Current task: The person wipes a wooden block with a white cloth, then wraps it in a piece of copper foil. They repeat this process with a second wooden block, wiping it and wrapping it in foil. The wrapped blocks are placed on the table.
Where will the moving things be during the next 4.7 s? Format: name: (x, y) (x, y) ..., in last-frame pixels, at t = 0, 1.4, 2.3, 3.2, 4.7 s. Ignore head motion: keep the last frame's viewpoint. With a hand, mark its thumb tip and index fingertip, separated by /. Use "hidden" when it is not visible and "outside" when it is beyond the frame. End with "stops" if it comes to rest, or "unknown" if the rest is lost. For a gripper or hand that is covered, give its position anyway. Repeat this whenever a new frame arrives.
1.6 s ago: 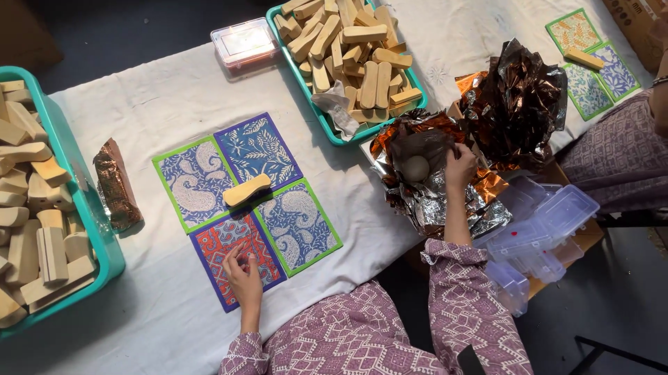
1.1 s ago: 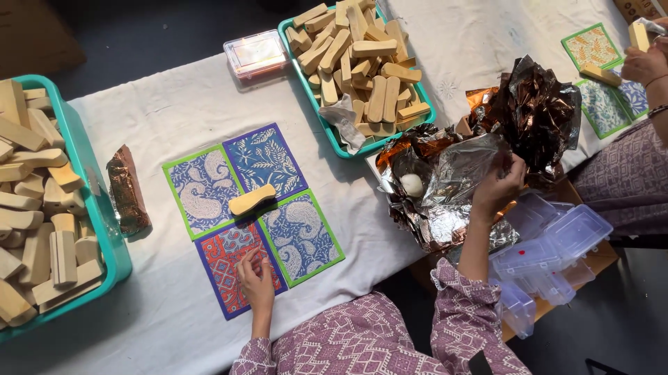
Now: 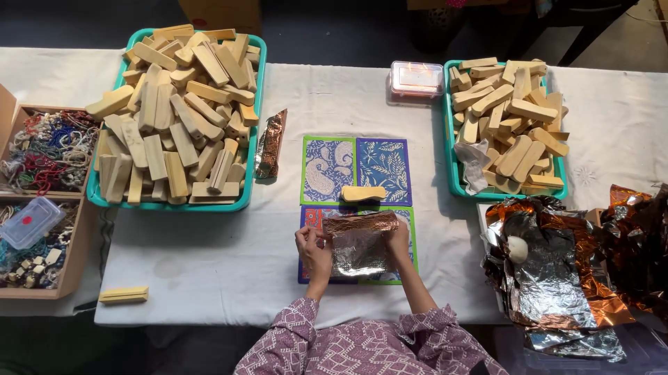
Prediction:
copper and silver foil sheet: (359, 243) (322, 230) (356, 190) (357, 191) (356, 185)
wooden block: (363, 194) (356, 190) (366, 214) (360, 219) (357, 217)
left hand: (330, 239)/(324, 237) (323, 253)/(318, 228) (355, 225)/(363, 207) (349, 230)/(351, 207) (345, 230)/(349, 212)
right hand: (384, 220)/(382, 219) (366, 199)/(366, 185) (372, 226)/(371, 220) (368, 234)/(367, 211) (370, 233)/(367, 209)

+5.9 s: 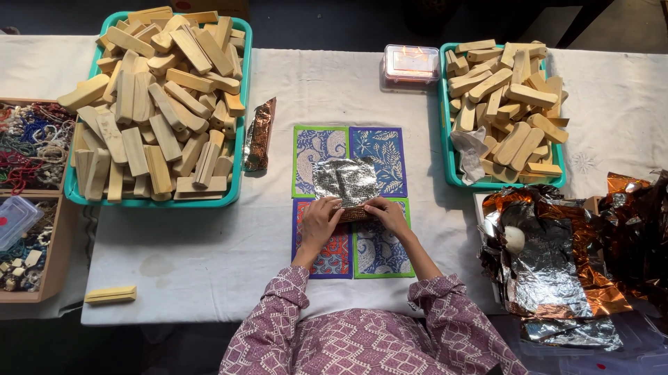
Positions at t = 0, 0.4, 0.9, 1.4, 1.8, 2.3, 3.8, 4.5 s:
copper and silver foil sheet: (347, 187) (346, 188) (344, 184) (348, 185) (346, 186) (348, 190) (355, 202) (356, 205)
left hand: (343, 212)/(341, 204) (350, 226)/(351, 207) (347, 224)/(350, 203) (346, 218)/(350, 196) (342, 218)/(333, 193) (339, 193)/(326, 186) (334, 200)/(340, 191) (341, 206)/(349, 199)
right hand: (366, 207)/(365, 205) (367, 203)/(366, 202) (357, 227)/(356, 200) (361, 219)/(356, 194) (360, 219)/(357, 196) (360, 217)/(357, 194) (370, 201)/(366, 194) (371, 212)/(364, 195)

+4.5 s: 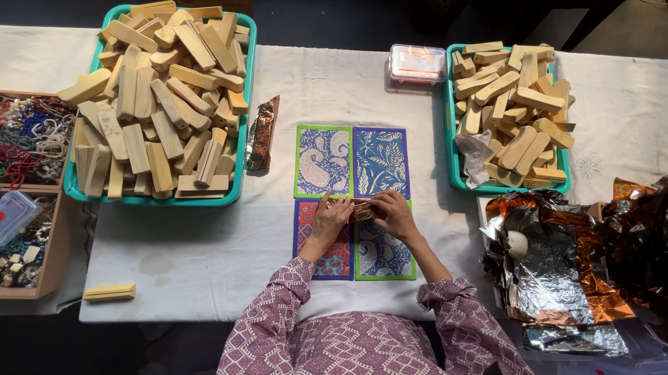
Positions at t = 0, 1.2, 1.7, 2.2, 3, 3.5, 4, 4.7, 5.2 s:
copper and silver foil sheet: (360, 210) (362, 199) (357, 196) (359, 197) (361, 204) (356, 202) (357, 204) (364, 203) (365, 203)
left hand: (345, 210)/(352, 203) (348, 208)/(356, 179) (342, 195)/(346, 192) (343, 200)/(344, 196) (349, 199)/(348, 194) (349, 198)/(349, 194) (352, 216)/(348, 195) stops
right hand: (375, 217)/(368, 200) (372, 199)/(367, 191) (372, 196)/(370, 190) (379, 204)/(372, 193) (378, 200)/(375, 196) (365, 216)/(364, 184) (367, 214)/(365, 193) (403, 182)/(415, 177) (404, 181)/(416, 172)

